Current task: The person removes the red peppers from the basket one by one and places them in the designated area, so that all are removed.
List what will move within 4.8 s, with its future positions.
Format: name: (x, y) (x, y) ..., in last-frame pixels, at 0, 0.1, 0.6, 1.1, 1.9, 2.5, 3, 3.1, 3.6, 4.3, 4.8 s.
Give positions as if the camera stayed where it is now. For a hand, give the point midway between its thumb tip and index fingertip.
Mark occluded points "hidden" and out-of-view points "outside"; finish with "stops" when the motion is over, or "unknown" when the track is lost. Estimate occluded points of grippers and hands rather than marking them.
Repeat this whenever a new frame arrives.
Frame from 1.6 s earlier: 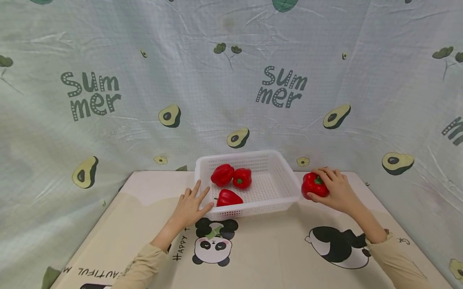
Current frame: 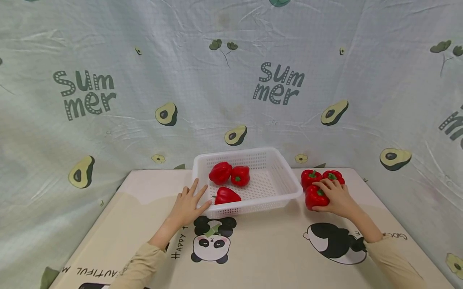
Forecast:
right hand: (312, 196) (311, 196) (310, 195) (311, 193) (313, 193) (311, 192) (300, 179) (296, 176) (277, 156) (248, 144) (239, 163)

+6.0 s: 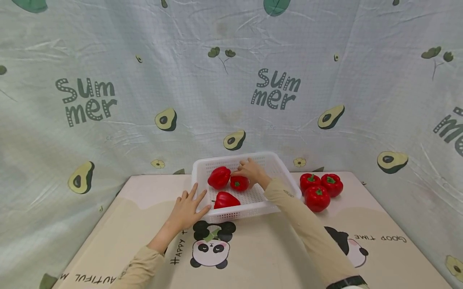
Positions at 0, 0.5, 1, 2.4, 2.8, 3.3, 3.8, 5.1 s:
red bell pepper: (239, 181) (244, 182) (247, 181) (250, 172) (251, 175) (258, 178) (267, 180) (295, 189)
right hand: (237, 181) (238, 181) (241, 182) (244, 175) (245, 177) (250, 180) (257, 186) (287, 191)

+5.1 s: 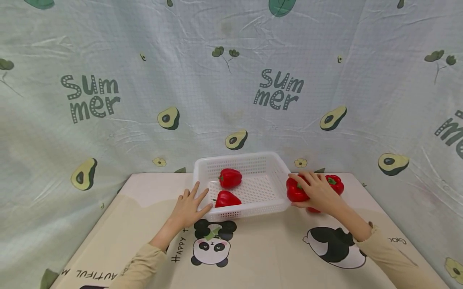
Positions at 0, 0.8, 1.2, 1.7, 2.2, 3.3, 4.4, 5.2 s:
red bell pepper: (297, 189) (316, 193) (326, 195) (337, 193) (342, 191) (341, 197) (340, 201) (341, 202)
right hand: (289, 191) (309, 194) (321, 195) (331, 191) (338, 187) (336, 194) (335, 201) (335, 200)

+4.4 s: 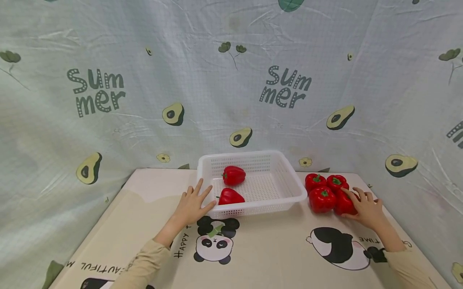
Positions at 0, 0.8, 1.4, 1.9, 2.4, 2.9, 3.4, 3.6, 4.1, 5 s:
right hand: (340, 202) (340, 201) (340, 197) (322, 188) (297, 184) (271, 172) (251, 160) (245, 158) (235, 158) (231, 176)

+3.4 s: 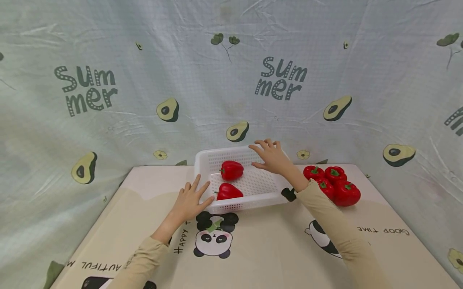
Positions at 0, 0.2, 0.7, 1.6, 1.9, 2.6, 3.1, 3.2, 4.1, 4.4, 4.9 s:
red bell pepper: (231, 170) (231, 170) (231, 170) (231, 172) (231, 173) (232, 171) (235, 166) (235, 166) (243, 171) (248, 173) (257, 175)
right hand: (248, 155) (242, 153) (232, 154) (228, 172) (228, 174) (230, 170) (232, 165) (232, 165) (240, 173) (244, 175) (252, 176)

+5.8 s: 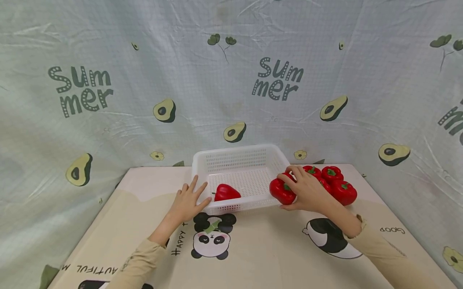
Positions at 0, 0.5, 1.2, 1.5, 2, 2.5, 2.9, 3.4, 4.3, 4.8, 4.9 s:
red bell pepper: (283, 189) (297, 202) (314, 213) (319, 212) (321, 211) (320, 212) (322, 209) (323, 210) stops
right hand: (276, 193) (288, 204) (304, 217) (310, 216) (313, 212) (315, 212) (320, 210) (321, 211) (310, 206) (274, 196) (267, 194)

